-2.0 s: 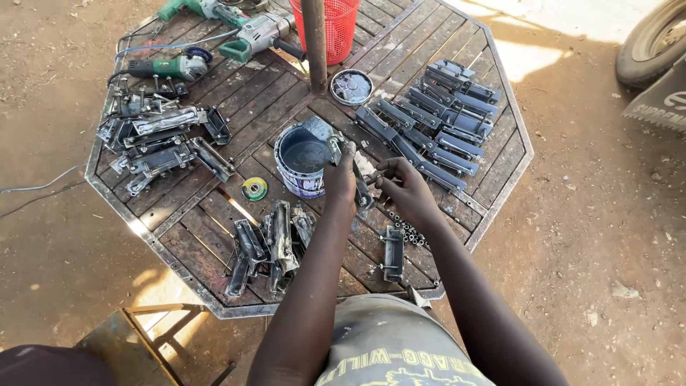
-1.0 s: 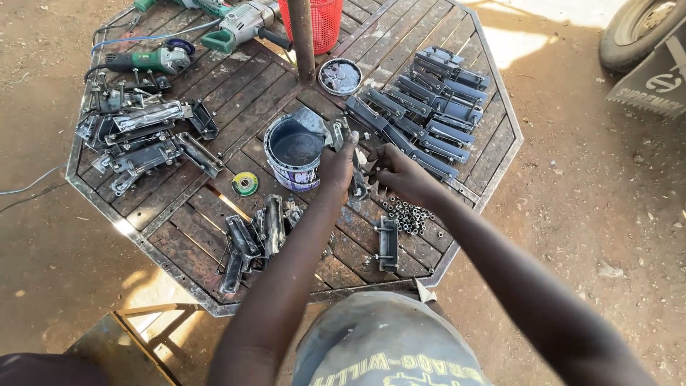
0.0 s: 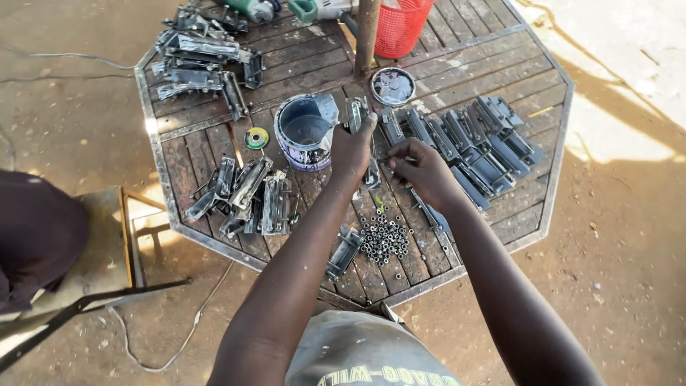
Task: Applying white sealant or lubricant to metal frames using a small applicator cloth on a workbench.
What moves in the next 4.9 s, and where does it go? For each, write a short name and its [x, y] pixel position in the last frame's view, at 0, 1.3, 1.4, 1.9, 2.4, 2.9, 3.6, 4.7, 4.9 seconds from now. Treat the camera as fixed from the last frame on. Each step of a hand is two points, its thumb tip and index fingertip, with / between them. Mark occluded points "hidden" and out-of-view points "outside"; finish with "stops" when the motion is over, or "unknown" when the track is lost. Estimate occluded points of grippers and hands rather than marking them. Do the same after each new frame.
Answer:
metal bracket with bolts: [364, 145] [336, 154] [336, 152] [328, 157] [346, 157] [340, 157] [349, 157] [342, 159] [344, 159]
left hand: [370, 113]/[342, 125] [338, 122]/[311, 140] [338, 122]/[313, 139] [328, 123]/[305, 143] [365, 123]/[338, 133] [350, 131]/[327, 139] [362, 132]/[343, 141] [353, 130]/[333, 139] [360, 131]/[339, 140]
right hand: [389, 163]/[388, 157] [378, 163]/[372, 147] [373, 152]/[371, 153] [363, 165]/[359, 162] [377, 130]/[371, 146] [368, 155]/[358, 133] [370, 136]/[368, 136] [367, 139]/[368, 136] [373, 134]/[370, 135]

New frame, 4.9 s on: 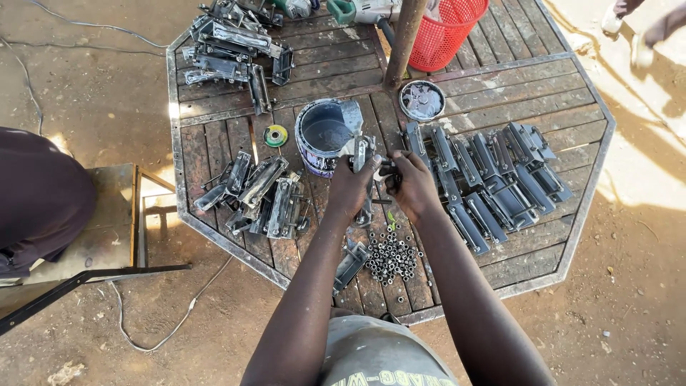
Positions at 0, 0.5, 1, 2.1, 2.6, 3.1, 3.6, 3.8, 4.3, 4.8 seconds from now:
metal bracket with bolts: [363, 177] [361, 185] [360, 187] [366, 194] [364, 190] [365, 193] [369, 195] [363, 194] [366, 197] [368, 197]
left hand: [384, 151]/[361, 155] [381, 156]/[354, 160] [379, 165]/[355, 168] [372, 163]/[370, 171] [371, 165]/[366, 173] [375, 165]/[369, 173] [384, 170]/[371, 174] [371, 166]/[364, 171] [376, 169]/[374, 179] [379, 173]/[380, 183]
right hand: [397, 155]/[393, 154] [385, 177]/[389, 161] [389, 170]/[387, 171] [402, 163]/[389, 163] [392, 158]/[385, 159] [392, 162]/[385, 168] [391, 160]/[387, 168] [395, 157]/[393, 168] [395, 166]/[394, 177] [396, 176]/[396, 167]

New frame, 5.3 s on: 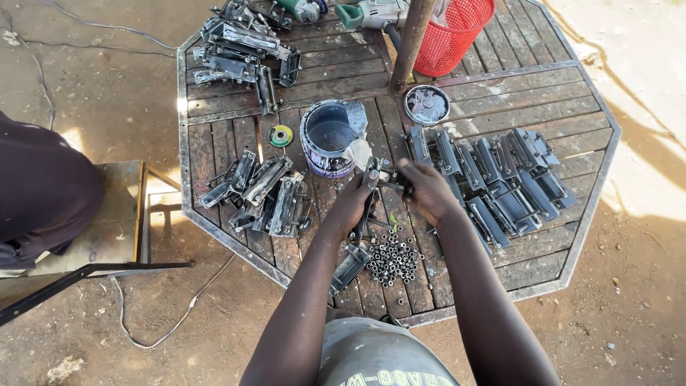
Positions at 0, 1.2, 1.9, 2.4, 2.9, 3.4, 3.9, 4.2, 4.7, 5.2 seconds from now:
metal bracket with bolts: [369, 194] [370, 194] [372, 196] [369, 196] [366, 196] [348, 195] [337, 191] [337, 190] [331, 190] [338, 191]
left hand: [377, 174]/[379, 181] [378, 174]/[379, 180] [382, 173]/[382, 181] [377, 173]/[379, 181] [374, 171]/[378, 176] [334, 166]/[343, 177] [318, 166]/[329, 173] [318, 161]/[329, 172] [306, 162]/[320, 174] [317, 155]/[316, 166]
right hand: [403, 164]/[398, 169] [406, 167]/[402, 156] [405, 165]/[396, 164] [398, 171]/[396, 164] [406, 180]/[407, 164] [378, 208]/[373, 210] [372, 216]/[373, 218] [362, 211]/[364, 214] [382, 197]/[372, 208] [362, 194]/[355, 206]

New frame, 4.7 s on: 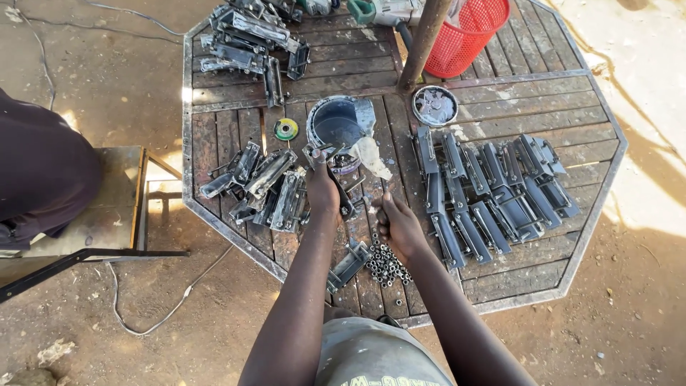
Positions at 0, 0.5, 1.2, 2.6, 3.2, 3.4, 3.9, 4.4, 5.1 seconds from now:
metal bracket with bolts: [336, 184] [342, 186] [342, 185] [336, 189] [332, 219] [317, 221] [336, 235] [331, 226] [324, 225]
metal bracket with bolts: [348, 266] [348, 266] [348, 266] [348, 266] [348, 266] [348, 266] [355, 257] [340, 252] [336, 234]
left hand: [313, 155]/[325, 168] [324, 149]/[321, 160] [324, 147]/[328, 162] [321, 153]/[333, 164] [344, 207]/[317, 207] [330, 219]/[309, 212] [356, 269]/[348, 250] [319, 230]/[314, 228] [332, 244]/[325, 238]
right hand: [389, 194]/[377, 205] [368, 190]/[360, 202] [376, 187]/[363, 202] [364, 201]/[358, 194] [389, 233]/[386, 232] [407, 243]/[408, 245] [402, 245]/[405, 243] [398, 244]/[397, 241] [386, 251]/[387, 253]

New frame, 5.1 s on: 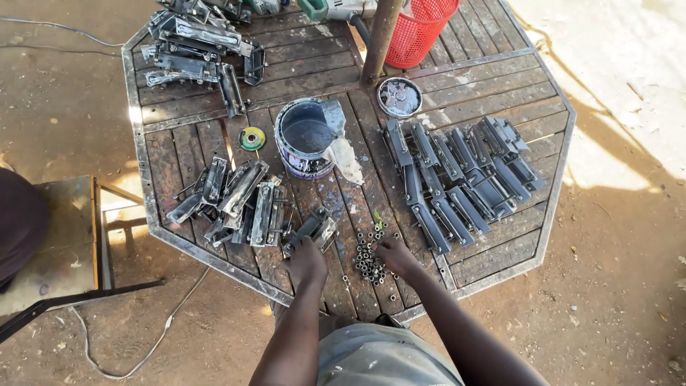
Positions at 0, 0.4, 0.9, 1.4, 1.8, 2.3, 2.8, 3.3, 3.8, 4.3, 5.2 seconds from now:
metal bracket with bolts: [320, 239] [334, 248] [342, 258] [352, 270] [333, 256] [313, 256] [312, 258] [336, 263] [337, 262] [333, 261] [329, 256]
left hand: [319, 250]/[310, 245] [333, 251]/[329, 244] [360, 244]/[327, 230] [380, 241]/[350, 235] [357, 220]/[333, 219] [330, 223]/[317, 220] [329, 230]/[326, 234] [350, 231]/[344, 233] [343, 231]/[347, 230] [344, 229]/[341, 240] [339, 226]/[336, 231]
right hand: [374, 248]/[374, 250] [353, 242]/[350, 225] [357, 232]/[358, 236] [379, 238]/[374, 244] [364, 233]/[360, 242] [345, 247]/[343, 241] [345, 238]/[345, 238] [365, 252]/[367, 239] [427, 224]/[420, 225] [463, 227]/[460, 223] [468, 235]/[469, 231]

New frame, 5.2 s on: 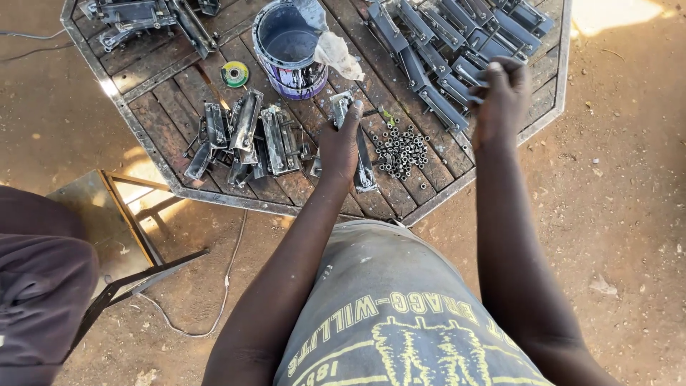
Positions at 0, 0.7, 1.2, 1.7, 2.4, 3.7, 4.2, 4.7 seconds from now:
metal bracket with bolts: [356, 144] [358, 144] [356, 146] [358, 144] [360, 141] [352, 136] [345, 133] [344, 135]
left hand: [357, 106]/[355, 121] [367, 96]/[342, 112] [365, 100]/[341, 117] [371, 99]/[349, 117] [370, 96]/[348, 115] [343, 96]/[341, 121] [339, 93]/[339, 120] [327, 104]/[331, 127]
right hand: [492, 69]/[493, 63] [387, 101]/[384, 109] [377, 116]/[379, 105] [386, 109]/[381, 112] [386, 107]/[381, 111] [383, 131]/[376, 130] [386, 131]/[383, 128] [373, 140]/[378, 132]

